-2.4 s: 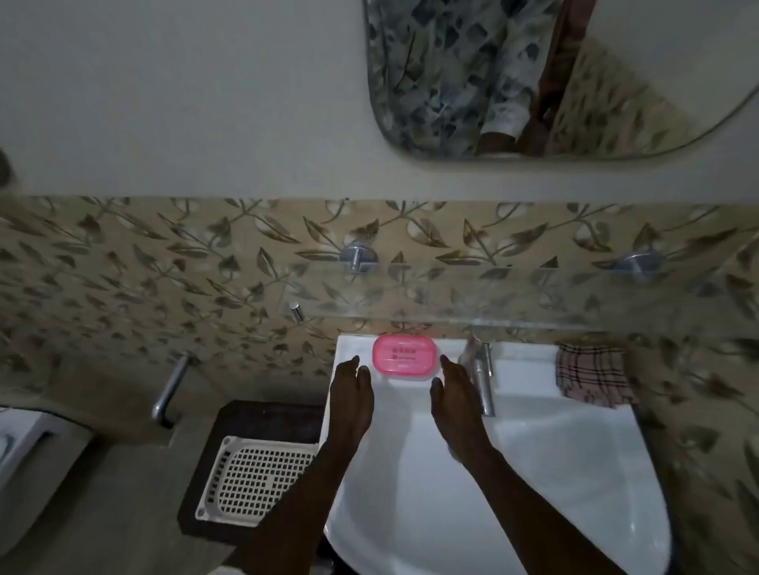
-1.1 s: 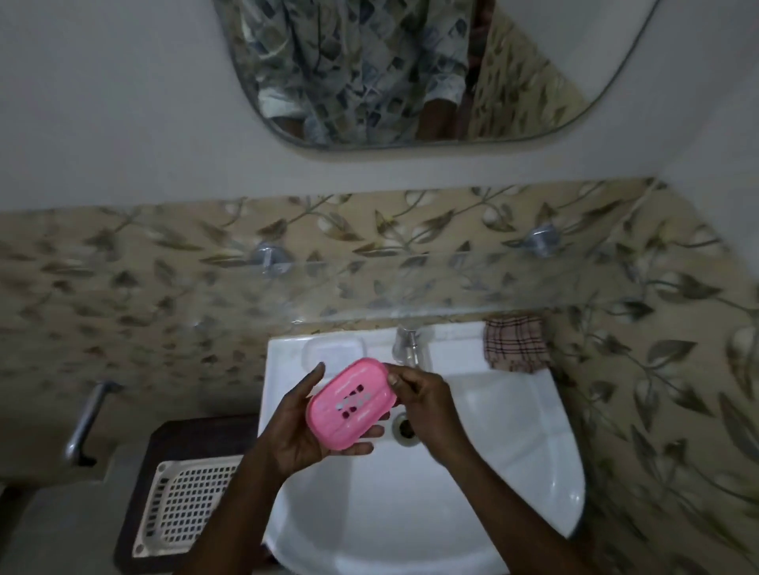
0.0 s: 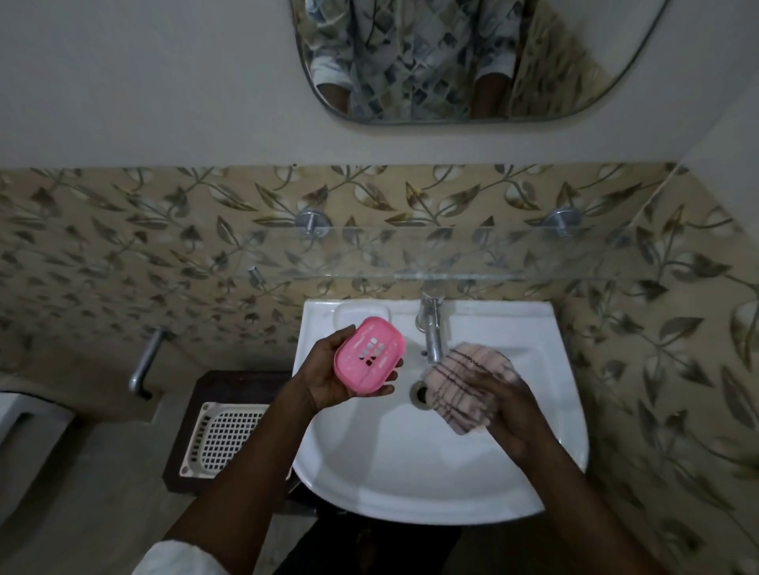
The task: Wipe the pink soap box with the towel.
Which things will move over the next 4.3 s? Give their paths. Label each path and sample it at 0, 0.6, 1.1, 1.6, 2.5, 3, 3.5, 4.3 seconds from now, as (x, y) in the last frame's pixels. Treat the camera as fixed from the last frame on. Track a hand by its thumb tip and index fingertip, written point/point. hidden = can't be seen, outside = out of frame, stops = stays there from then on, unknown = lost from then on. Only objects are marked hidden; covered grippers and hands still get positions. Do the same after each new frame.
pink soap box: (369, 354) (372, 350) (378, 356) (387, 338) (381, 344) (396, 354) (392, 344) (389, 352)
pink checked towel: (467, 385) (447, 325) (395, 380) (375, 374) (405, 351) (416, 336) (414, 317) (424, 352)
left hand: (363, 332)/(393, 356) (368, 320)/(396, 348) (384, 332)/(406, 352) (381, 324)/(408, 341) (372, 317)/(403, 331) (394, 322)/(420, 332) (387, 314)/(414, 328) (384, 330)/(408, 341)
right hand: (465, 379)/(458, 364) (461, 339)/(449, 313) (424, 391)/(396, 371) (389, 377)/(377, 353) (406, 354)/(391, 343) (411, 331)/(400, 321) (410, 327)/(398, 308) (416, 337)/(416, 350)

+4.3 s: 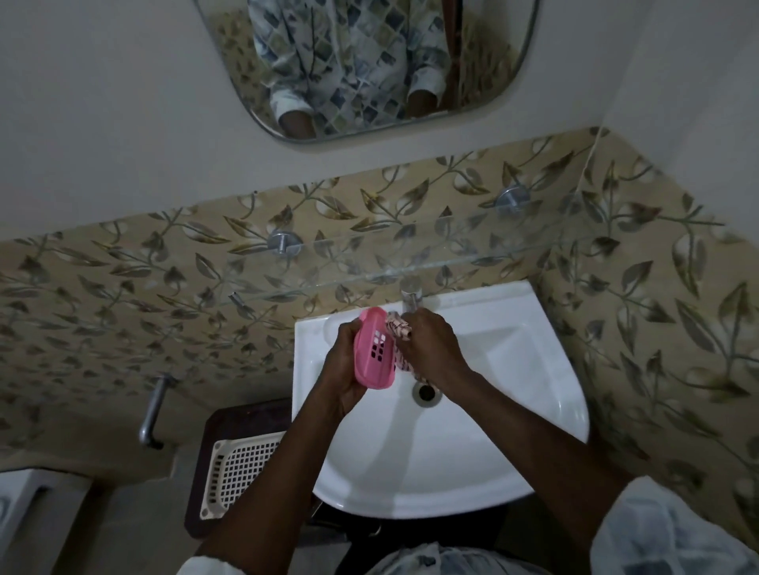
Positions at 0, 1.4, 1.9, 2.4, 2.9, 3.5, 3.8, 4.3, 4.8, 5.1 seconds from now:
pink soap box: (375, 347) (367, 341) (366, 340) (366, 341) (352, 323) (362, 359) (362, 356) (367, 354) (380, 315) (365, 383)
pink checked towel: (401, 337) (380, 334) (392, 353) (390, 338) (360, 358) (392, 322) (386, 336) (382, 335) (364, 355) (363, 356)
left hand: (366, 327)/(391, 333) (354, 322)/(385, 329) (345, 318)/(372, 321) (346, 316)/(374, 320) (339, 309)/(372, 318) (362, 318)/(395, 314) (361, 322)/(398, 318) (361, 319)/(395, 317) (365, 323)/(395, 324) (371, 330)/(390, 332)
right hand: (396, 328)/(399, 339) (380, 330)/(378, 332) (390, 328)/(386, 335) (386, 318)/(386, 322) (371, 357)/(349, 349) (394, 320)/(392, 300) (393, 325)/(398, 291) (408, 341)/(379, 318) (385, 350)/(369, 339) (382, 357)/(351, 339)

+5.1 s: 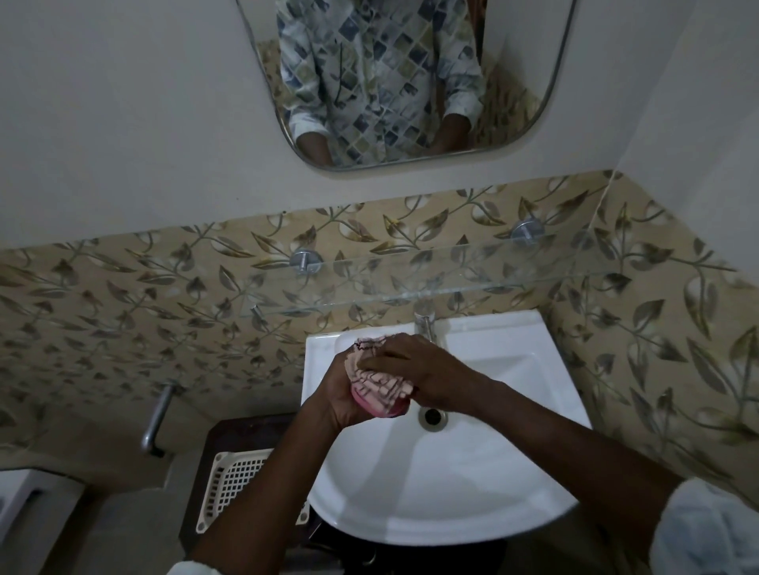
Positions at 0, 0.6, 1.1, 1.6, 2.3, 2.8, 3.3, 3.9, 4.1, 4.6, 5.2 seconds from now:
pink soap box: (377, 404) (366, 357) (365, 359) (360, 379) (373, 384) (379, 364) (376, 355) (371, 341) (372, 345) (379, 359) (378, 368)
pink checked towel: (377, 377) (431, 322) (388, 361) (379, 378) (384, 377) (392, 336) (411, 367) (396, 386) (402, 388) (392, 391) (396, 422)
left hand: (386, 352)/(404, 355) (367, 324)/(403, 351) (376, 320)/(408, 342) (380, 337)/(402, 353) (383, 335)/(408, 357) (370, 329)/(405, 349) (361, 327)/(388, 333) (361, 325)/(381, 328) (358, 332)/(382, 337) (361, 339)/(389, 356) (373, 339)/(400, 360)
right hand: (395, 379)/(366, 360) (424, 317)/(418, 307) (399, 359)/(371, 343) (387, 372)/(363, 366) (395, 355)/(377, 348) (400, 342)/(398, 330) (400, 359)/(402, 348) (390, 375)/(390, 366) (390, 374)/(393, 369) (414, 393)/(391, 382) (393, 388)/(383, 388)

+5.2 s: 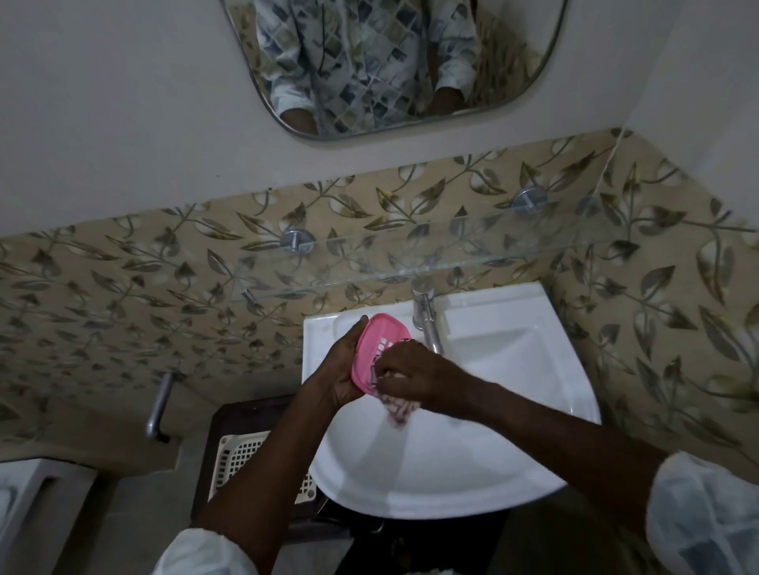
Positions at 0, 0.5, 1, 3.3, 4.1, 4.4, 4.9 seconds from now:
pink soap box: (377, 349) (378, 371) (381, 369) (387, 333) (375, 336) (381, 371) (391, 355)
pink checked towel: (397, 403) (388, 359) (391, 353) (377, 363) (391, 353) (390, 351) (395, 319)
right hand: (393, 369)/(383, 369) (382, 353)/(373, 346) (392, 344)/(382, 333) (390, 371)/(372, 355) (393, 376)/(375, 363) (399, 337)/(382, 327) (406, 340)/(398, 316)

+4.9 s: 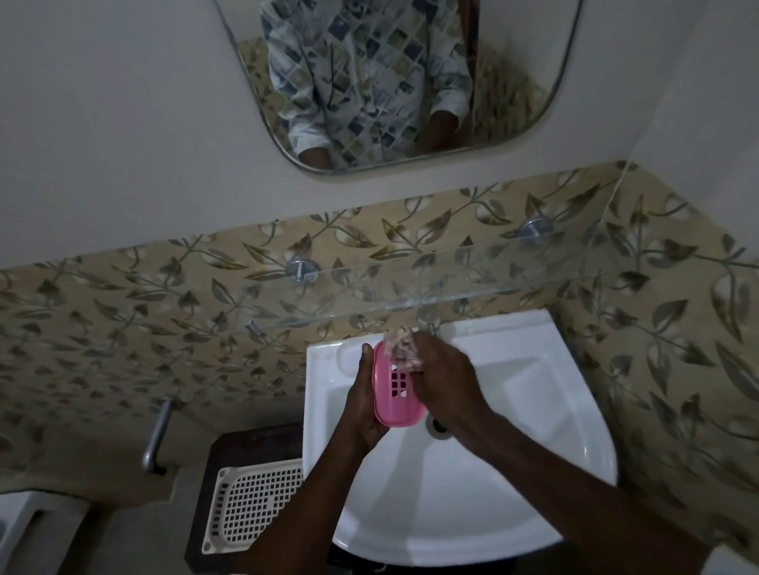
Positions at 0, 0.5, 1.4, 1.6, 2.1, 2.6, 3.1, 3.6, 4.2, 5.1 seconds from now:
pink soap box: (398, 385) (378, 374) (388, 355) (373, 366) (370, 368) (380, 376) (376, 373) (370, 350) (369, 348) (390, 376)
pink checked towel: (403, 350) (467, 375) (421, 379) (441, 393) (448, 373) (411, 380) (399, 414) (382, 385) (379, 376) (443, 357)
left hand: (376, 348)/(411, 358) (381, 362)/(399, 356) (391, 348)/(378, 341) (360, 347)/(379, 350) (353, 344)/(389, 355) (373, 340)/(405, 354) (360, 344)/(393, 351) (352, 335)/(389, 337) (353, 336)/(388, 337) (380, 345)/(416, 365)
right hand: (414, 372)/(406, 346) (457, 369)/(455, 355) (398, 393)/(418, 369) (431, 382)/(436, 365) (439, 362)/(437, 352) (411, 375)/(401, 379) (409, 391)/(387, 395) (407, 397)/(380, 380) (395, 390)/(377, 378) (435, 373)/(426, 378)

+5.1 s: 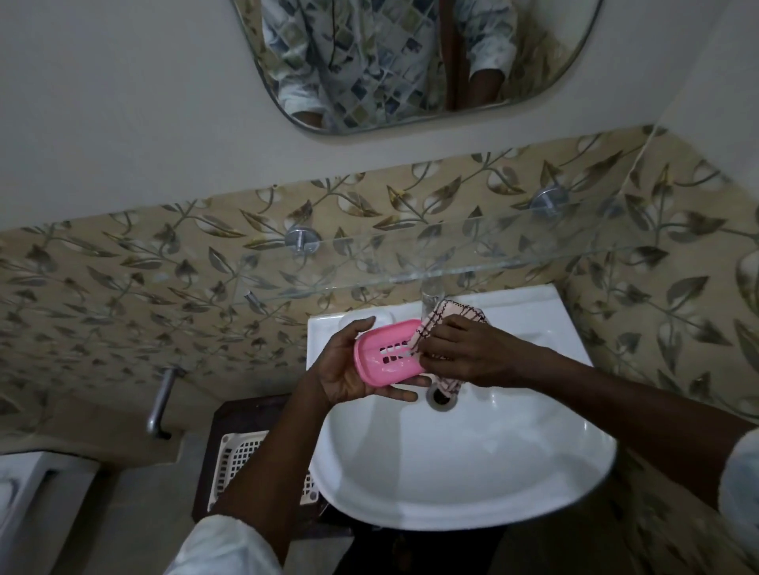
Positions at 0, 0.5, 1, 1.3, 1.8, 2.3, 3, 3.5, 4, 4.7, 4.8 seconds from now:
pink soap box: (391, 352) (402, 351) (399, 348) (401, 335) (407, 345) (403, 347) (407, 341) (378, 341) (393, 344) (390, 352) (384, 348)
pink checked towel: (446, 333) (433, 351) (434, 356) (411, 351) (431, 360) (424, 340) (415, 390) (469, 351) (440, 348) (404, 344) (424, 358)
left hand: (382, 320)/(419, 341) (393, 337)/(421, 341) (389, 333)/(415, 336) (386, 328)/(418, 331) (396, 333)/(420, 337) (393, 332)/(420, 332) (397, 329)/(418, 334) (361, 321)/(397, 322) (380, 318)/(405, 319) (373, 324)/(393, 327) (368, 324)/(391, 328)
right hand: (438, 349)/(429, 354) (437, 372)/(419, 356) (436, 361)/(421, 353) (429, 373)/(409, 351) (445, 377)/(423, 358) (438, 353)/(428, 331) (428, 376)/(409, 365) (459, 332)/(458, 326) (414, 337)/(410, 319) (405, 348)/(409, 345) (405, 345)/(414, 345)

